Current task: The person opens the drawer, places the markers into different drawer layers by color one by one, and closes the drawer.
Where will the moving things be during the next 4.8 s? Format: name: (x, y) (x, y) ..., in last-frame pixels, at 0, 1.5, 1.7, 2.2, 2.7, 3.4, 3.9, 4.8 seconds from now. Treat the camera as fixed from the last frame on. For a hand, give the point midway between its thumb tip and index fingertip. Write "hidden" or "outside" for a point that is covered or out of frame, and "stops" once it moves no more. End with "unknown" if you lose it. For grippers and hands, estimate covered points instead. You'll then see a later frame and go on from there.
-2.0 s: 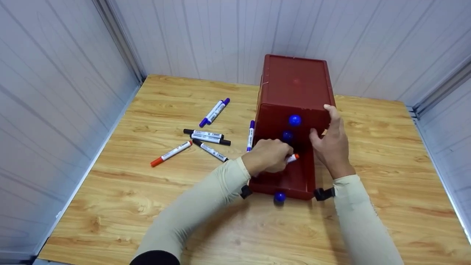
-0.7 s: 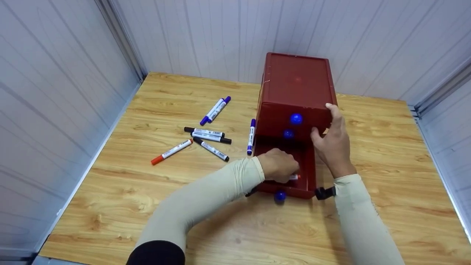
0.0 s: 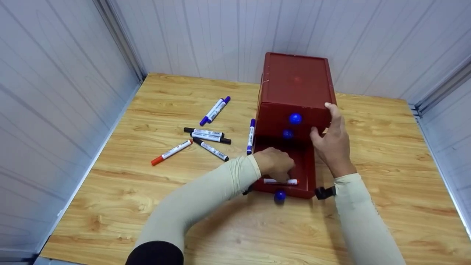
left hand: (283, 175) (273, 157) (264, 150) (250, 151) (233, 153) (210, 151) (189, 145) (183, 150)

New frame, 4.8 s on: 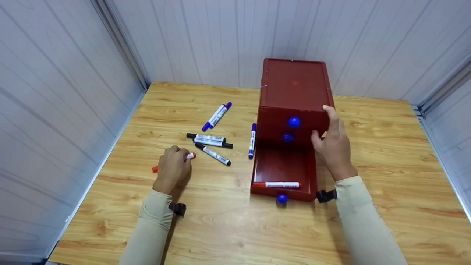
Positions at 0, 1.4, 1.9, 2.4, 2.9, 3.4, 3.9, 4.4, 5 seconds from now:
white marker with red cap: (174, 162) (175, 162) (176, 163) (176, 161) (183, 160) (194, 154) (204, 156) (215, 160) (228, 167)
left hand: (186, 155) (185, 154) (185, 153) (185, 150) (189, 145) (197, 140) (202, 134) (208, 138) (220, 143)

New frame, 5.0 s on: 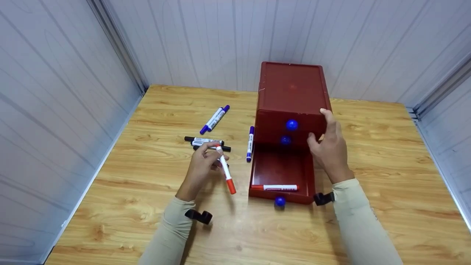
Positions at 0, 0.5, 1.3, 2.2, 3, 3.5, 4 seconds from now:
white marker with red cap: (226, 170) (234, 170) (249, 168) (258, 160) (273, 158) (288, 158) (293, 162)
left hand: (219, 146) (226, 147) (237, 146) (242, 140) (261, 140) (273, 145) (280, 152)

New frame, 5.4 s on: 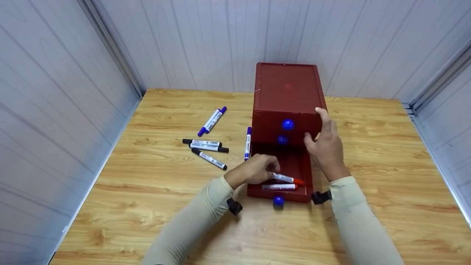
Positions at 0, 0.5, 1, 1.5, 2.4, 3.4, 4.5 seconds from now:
white marker with red cap: (274, 187) (274, 187) (274, 187) (274, 187) (274, 187) (274, 187) (277, 178)
left hand: (273, 173) (278, 175) (284, 181) (285, 189) (282, 199) (281, 203) (281, 191)

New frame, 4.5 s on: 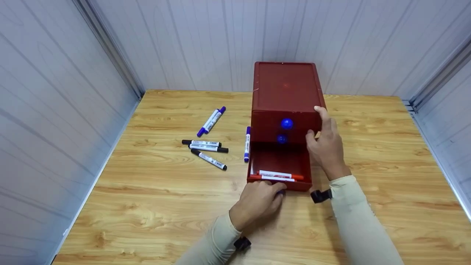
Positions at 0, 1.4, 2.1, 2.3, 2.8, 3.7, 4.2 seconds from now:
white marker with red cap: (273, 178) (275, 156) hidden hidden hidden hidden hidden
white marker with red cap: (280, 175) (280, 155) hidden hidden hidden hidden hidden
dark red drawer with blue knob: (280, 166) (280, 156) (279, 151) stops
left hand: (280, 190) (282, 170) (278, 160) (278, 158) (277, 156) (277, 154) (274, 143)

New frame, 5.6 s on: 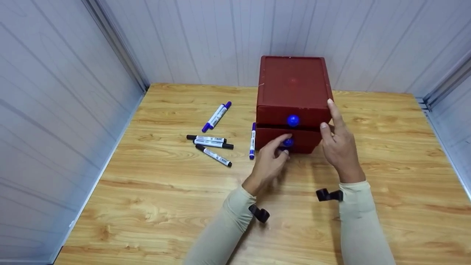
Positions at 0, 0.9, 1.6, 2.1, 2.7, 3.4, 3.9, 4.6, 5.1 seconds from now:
dark red drawer with blue knob: (288, 137) (289, 143) (290, 146) (290, 151) (290, 154) (289, 155) (289, 157) (289, 159) (292, 160)
left hand: (287, 142) (287, 155) (286, 163) (286, 172) (286, 179) (287, 184) (286, 185) (285, 187) (290, 190)

